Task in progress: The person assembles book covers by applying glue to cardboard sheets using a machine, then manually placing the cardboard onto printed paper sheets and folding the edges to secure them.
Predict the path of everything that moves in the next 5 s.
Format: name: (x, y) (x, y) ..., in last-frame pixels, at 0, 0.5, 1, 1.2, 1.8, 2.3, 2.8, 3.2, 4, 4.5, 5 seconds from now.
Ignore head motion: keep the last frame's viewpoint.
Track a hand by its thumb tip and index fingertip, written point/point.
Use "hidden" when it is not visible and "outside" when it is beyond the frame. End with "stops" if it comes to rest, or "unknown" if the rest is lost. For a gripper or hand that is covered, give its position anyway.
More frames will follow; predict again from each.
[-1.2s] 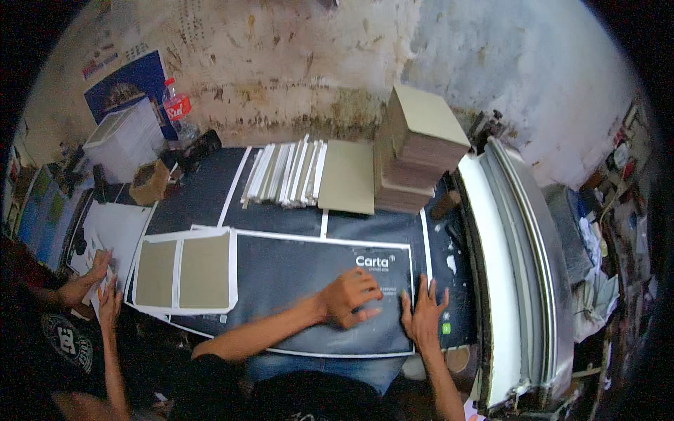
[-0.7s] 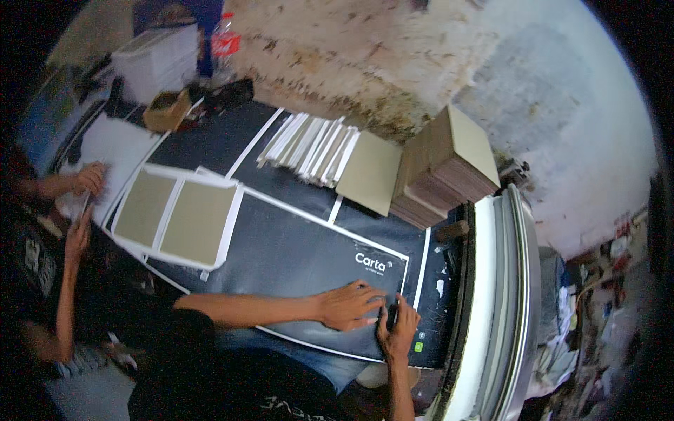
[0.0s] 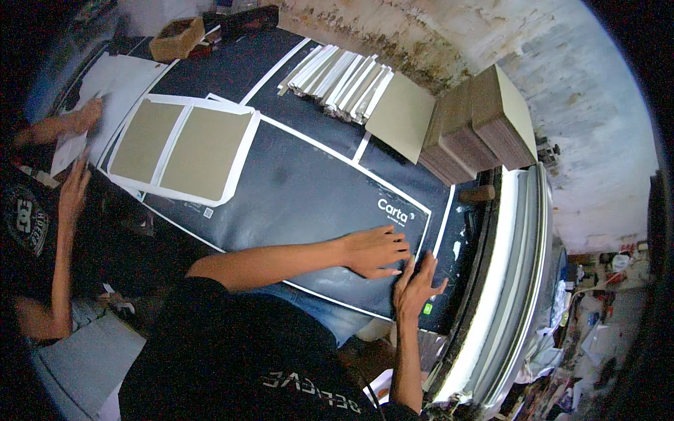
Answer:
left hand: (396, 278)/(406, 258) (400, 286)/(400, 269) (391, 303)/(397, 287) (389, 304)/(396, 286) (380, 307)/(389, 292) (385, 298)/(389, 284) (393, 286)/(393, 273) (386, 246)/(375, 244) (371, 282)/(365, 268) (401, 197)/(402, 191) (398, 225)/(401, 220)
right hand: (410, 263)/(430, 254) (415, 263)/(435, 254) (414, 259)/(442, 248) (413, 260)/(439, 248) (411, 259)/(442, 250) (411, 256)/(447, 248) (455, 238)/(440, 245) (402, 240)/(436, 234) (392, 237)/(409, 224) (393, 249)/(401, 237) (391, 253)/(401, 236)

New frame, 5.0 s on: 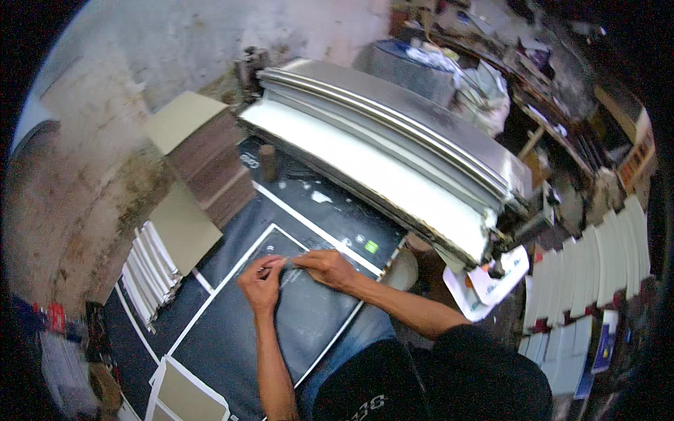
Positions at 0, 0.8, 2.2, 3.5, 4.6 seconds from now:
white printed paper sheet: (488, 285) (488, 285) (478, 285) (560, 157) (430, 98)
left hand: (281, 260)/(277, 256) (276, 255)/(275, 271) (270, 257)/(268, 271) (365, 179)/(351, 198) (375, 97)/(381, 113)
right hand: (310, 270)/(293, 259) (309, 262)/(302, 250) (467, 286)/(486, 266) (566, 152)/(565, 136) (419, 105)/(408, 98)

